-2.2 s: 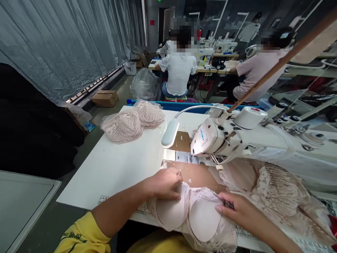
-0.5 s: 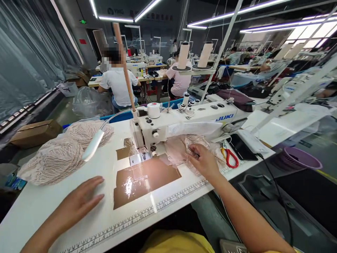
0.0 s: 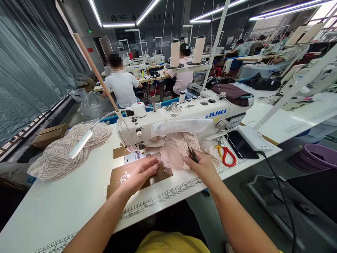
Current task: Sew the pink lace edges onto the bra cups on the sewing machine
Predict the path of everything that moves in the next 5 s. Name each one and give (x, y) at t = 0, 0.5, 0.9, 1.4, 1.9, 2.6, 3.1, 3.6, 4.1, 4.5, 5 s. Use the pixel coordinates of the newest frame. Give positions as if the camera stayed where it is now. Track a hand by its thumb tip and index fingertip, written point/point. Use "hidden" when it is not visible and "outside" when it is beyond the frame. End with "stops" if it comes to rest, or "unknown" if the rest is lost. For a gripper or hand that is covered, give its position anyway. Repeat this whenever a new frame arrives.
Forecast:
metal thread snips: (193, 155) (192, 166) (179, 170) (188, 169) hidden hidden (110, 203) (112, 202) (143, 184) (147, 182) (150, 170)
pink bra cup with lace: (175, 156) (147, 194) (106, 248) (90, 222) (96, 226) (101, 231) (101, 231) (100, 231) (74, 229) (59, 210) (59, 210)
pink bra cup with lace: hidden hidden (131, 211) (77, 185) (98, 178) (113, 177) (117, 177) (120, 176) (121, 180) (127, 178) (113, 207)
right hand: (183, 157)/(188, 161) (184, 169)/(179, 170) (178, 171)/(175, 166) (183, 169)/(181, 166) (149, 157)/(148, 158) (126, 194)/(121, 192) (117, 204)/(118, 208) (118, 203)/(116, 203) (146, 183)/(144, 179) (152, 149)/(153, 146) (156, 174)/(154, 169)

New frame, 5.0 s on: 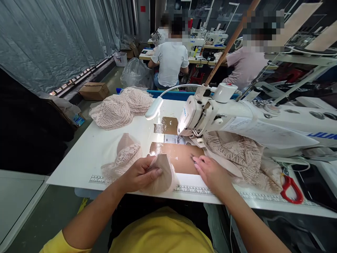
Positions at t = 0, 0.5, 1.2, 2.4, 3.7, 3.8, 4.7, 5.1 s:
metal thread snips: (194, 160) (216, 171) stops
pink bra cup with lace: (122, 157) (122, 157) (120, 151) (116, 151) stops
pink bra cup with lace: (160, 176) (174, 189) (160, 173) (195, 166) (171, 200) (169, 196) (173, 175) (175, 175)
left hand: (161, 171)/(159, 176) (178, 176)/(175, 183) (115, 155)/(120, 147) (140, 183)/(140, 157) (164, 181)/(161, 193) (161, 176)/(156, 188) (144, 178)/(148, 176) (165, 197)/(169, 196)
right hand: (198, 165)/(193, 159) (182, 191)/(175, 167) (162, 163)/(162, 159) (186, 207)/(179, 207) (179, 182)/(169, 179) (185, 185)/(176, 200) (186, 178)/(182, 179) (190, 170)/(186, 168)

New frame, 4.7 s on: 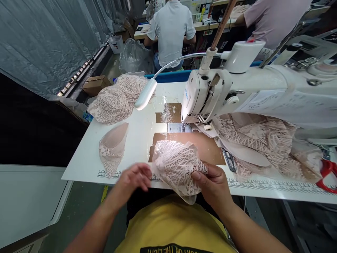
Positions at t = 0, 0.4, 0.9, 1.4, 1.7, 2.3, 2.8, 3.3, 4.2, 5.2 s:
pink bra cup with lace: (113, 148) (113, 148) (113, 148) (113, 148) (113, 148) (113, 148) (113, 148) (113, 148) (113, 148) (104, 144)
pink bra cup with lace: (177, 167) (179, 167) (175, 183) (175, 183) (175, 182) (176, 181) (150, 129) (167, 148) (166, 133) (147, 143)
left hand: (145, 174)/(151, 170) (169, 192)/(173, 191) (171, 188)/(172, 172) (168, 176)/(168, 178) (171, 171)/(169, 176) (181, 170)/(176, 173) (159, 130)/(155, 139) (184, 144)/(182, 149) (182, 137)/(185, 130) (132, 133)/(133, 127)
right hand: (191, 172)/(186, 173) (195, 164)/(191, 160) (176, 186)/(175, 185) (172, 175)/(177, 181) (176, 172)/(175, 164) (178, 166)/(183, 171) (203, 146)/(199, 146) (192, 145)/(185, 146) (195, 141)/(183, 135) (189, 139)/(183, 135)

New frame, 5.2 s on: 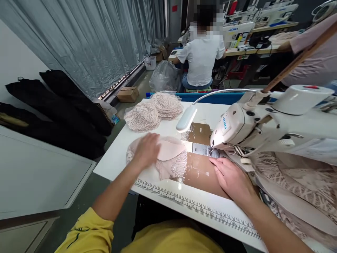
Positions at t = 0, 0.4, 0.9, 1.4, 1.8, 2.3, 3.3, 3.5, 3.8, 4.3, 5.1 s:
pink bra cup with lace: (135, 151) (133, 162) (218, 213) (226, 204) (195, 207) (198, 216) (191, 189) (191, 199) (191, 201) (193, 202) (196, 204)
pink bra cup with lace: (171, 158) (171, 158) (168, 157) (141, 151) stops
left hand: (159, 146)/(160, 140) (120, 165)/(124, 163) (174, 177)/(176, 167) (168, 202)/(172, 168) (178, 197)/(184, 199) (203, 251)/(219, 219) (198, 184)/(198, 174) (193, 193)/(196, 185) (199, 213)/(200, 198) (199, 209)/(194, 202) (186, 207)/(188, 204)
right hand: (217, 166)/(209, 159) (211, 183)/(204, 168) (234, 209)/(224, 196) (217, 231)/(217, 232) (224, 220)/(223, 223) (207, 204)/(205, 203) (210, 200)/(208, 179) (231, 194)/(223, 183) (205, 206)/(206, 186) (207, 215)/(217, 212) (210, 206)/(214, 214)

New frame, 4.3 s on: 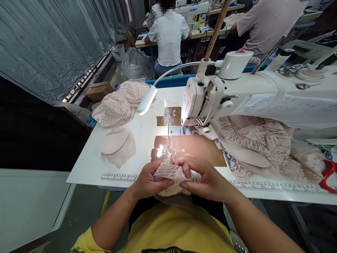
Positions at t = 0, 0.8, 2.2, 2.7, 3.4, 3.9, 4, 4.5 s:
pink bra cup with lace: (172, 179) (174, 179) (175, 181) (173, 183) (177, 180) (175, 173) (166, 160) (167, 137)
left hand: (173, 182)/(170, 177) (164, 184)/(165, 180) (172, 189)/(174, 182) (173, 171)/(171, 174) (179, 176)/(177, 176) (169, 150)/(165, 155) (154, 141)/(151, 144) (181, 143)/(180, 149)
right hand: (179, 184)/(186, 179) (180, 176)/(186, 181) (176, 170)/(180, 177) (175, 166)/(177, 166) (181, 168)/(186, 171) (188, 155)/(185, 154) (193, 152)/(190, 150) (194, 142)/(186, 143)

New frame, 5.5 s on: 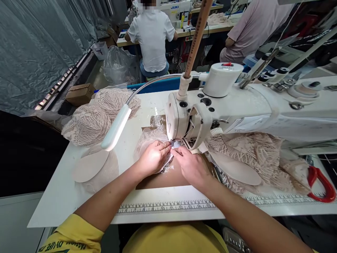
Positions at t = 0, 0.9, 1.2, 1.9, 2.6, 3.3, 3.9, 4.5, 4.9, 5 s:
pink bra cup with lace: (154, 149) (155, 155) (161, 187) (161, 182) (165, 180) (159, 170) (150, 160) stops
left hand: (170, 153)/(174, 148) (158, 165)/(169, 158) (161, 159)/(165, 151) (147, 150)/(146, 152) (171, 183)/(173, 154) (162, 165)/(172, 148) (167, 163)/(165, 166) (166, 169)/(169, 168) (169, 173)/(174, 171) (169, 173)/(174, 170)
right hand: (183, 158)/(172, 150) (183, 159)/(171, 153) (179, 166)/(170, 165) (181, 164)/(172, 165) (186, 163)/(179, 162) (182, 159)/(174, 154) (187, 159)/(177, 157) (185, 178)/(175, 174) stops

